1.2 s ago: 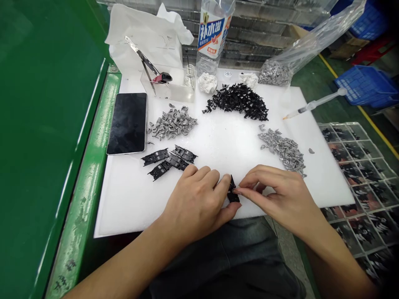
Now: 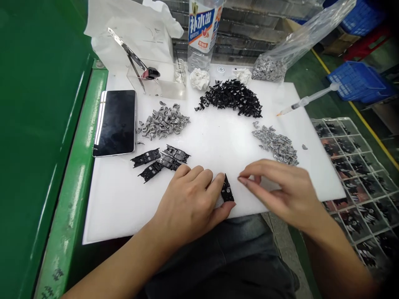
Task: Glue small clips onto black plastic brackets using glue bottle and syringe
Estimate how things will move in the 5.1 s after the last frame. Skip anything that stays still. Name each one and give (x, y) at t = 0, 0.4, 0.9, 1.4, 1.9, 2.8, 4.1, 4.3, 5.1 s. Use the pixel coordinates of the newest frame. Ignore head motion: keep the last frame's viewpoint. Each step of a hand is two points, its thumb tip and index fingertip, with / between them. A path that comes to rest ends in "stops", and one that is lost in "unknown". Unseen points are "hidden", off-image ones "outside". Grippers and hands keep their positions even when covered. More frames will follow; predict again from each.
black plastic bracket: (227, 189) (227, 189) (228, 189) (227, 189) (227, 189) (226, 189) (228, 184) (229, 188) (232, 182)
small grey clip: (239, 178) (239, 184) (241, 187) (243, 183) (242, 182) (228, 190) (230, 186) (231, 190) (230, 182)
left hand: (232, 201)/(223, 179) (236, 202)/(223, 177) (236, 202)/(223, 178) (234, 200)/(223, 178) (233, 200)/(222, 178) (233, 199)/(223, 178) (216, 199)/(236, 166) (228, 202)/(231, 175) (218, 188)/(230, 182)
right hand: (249, 178)/(243, 175) (248, 190)/(246, 189) (248, 191)/(244, 188) (249, 183)/(246, 181) (246, 182)/(245, 181) (241, 200)/(232, 192) (246, 189)/(240, 157) (245, 189)/(237, 164) (243, 189)/(240, 182)

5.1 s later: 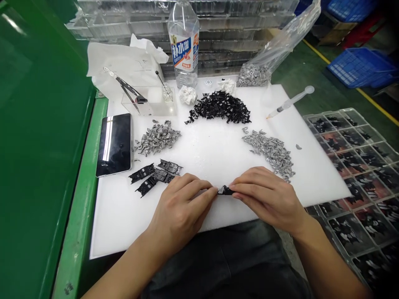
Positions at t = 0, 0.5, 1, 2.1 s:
black plastic bracket: (224, 190) (226, 190) (292, 128) (298, 123)
black plastic bracket: (170, 167) (170, 167) hidden (217, 179)
left hand: (211, 197)/(221, 191) (211, 198)/(221, 191) (208, 194)/(205, 175) (215, 214)/(230, 195)
right hand: (237, 195)/(231, 190) (238, 196)/(233, 192) (301, 134)/(305, 127) (307, 88)/(329, 82)

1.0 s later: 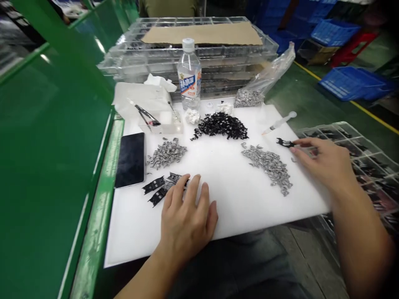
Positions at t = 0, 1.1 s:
left hand: (212, 204)/(209, 187) (219, 221)/(231, 204)
right hand: (294, 148)/(296, 142) (284, 119)/(299, 115)

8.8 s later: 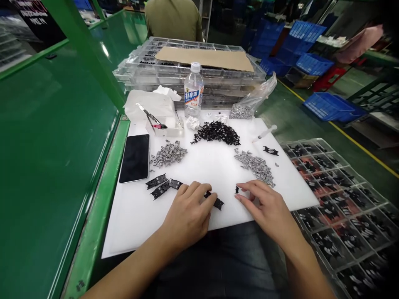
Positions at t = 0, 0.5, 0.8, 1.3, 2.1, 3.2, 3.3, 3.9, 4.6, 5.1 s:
black plastic bracket: (214, 200) (215, 198) (218, 196) (218, 201) (219, 202) (218, 202) (218, 202) (227, 208) (232, 215) (233, 199)
small black clip: (237, 190) (233, 197) (236, 197) (235, 199) (225, 202) hidden hidden hidden hidden hidden
left hand: (205, 204)/(217, 195) (222, 212)/(210, 211) (209, 208)/(209, 210) (213, 207)/(211, 206) (216, 208)/(215, 206) (216, 208)/(216, 204) (216, 208)/(216, 205) (218, 215)/(226, 200) (219, 217)/(237, 208) (230, 202)/(241, 196)
right hand: (240, 195)/(237, 188) (235, 200)/(235, 197) (238, 203)/(242, 205) (240, 203)/(231, 198) (229, 209)/(220, 199) (229, 204)/(222, 202) (227, 203)/(224, 205) (232, 211)/(226, 207) (239, 216)/(233, 211) (253, 161)/(252, 161)

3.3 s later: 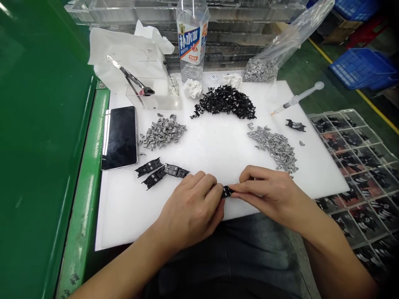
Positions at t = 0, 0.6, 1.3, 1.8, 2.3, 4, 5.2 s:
black plastic bracket: (226, 192) (238, 200) (246, 211) (249, 192) (244, 193) (232, 177) (227, 171)
left hand: (224, 200)/(223, 195) (226, 207)/(238, 192) (228, 213)/(253, 204) (244, 197)/(260, 188) (239, 199)/(255, 196) (229, 179)/(239, 174) (220, 170)/(222, 185)
right hand: (237, 193)/(233, 195) (245, 203)/(236, 198) (254, 213)/(245, 205) (287, 141)/(285, 140) (384, 21)/(363, 44) unknown

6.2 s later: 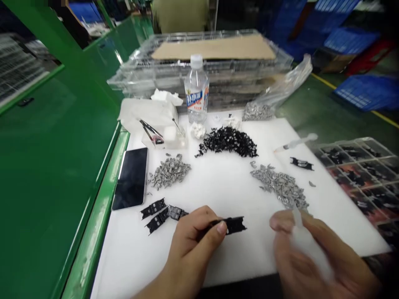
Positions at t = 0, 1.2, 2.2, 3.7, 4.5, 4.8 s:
black plastic bracket: (229, 225) (246, 254) (239, 238) (227, 225) (236, 241) (241, 250)
thin metal needle tool: (178, 127) (178, 127) (316, 229) (301, 256) (172, 133) (172, 132)
left hand: (226, 223)/(224, 245) (245, 268)/(247, 273) (237, 243)/(247, 238) (223, 223)/(219, 247) (236, 248)/(244, 240) (242, 264)/(250, 251)

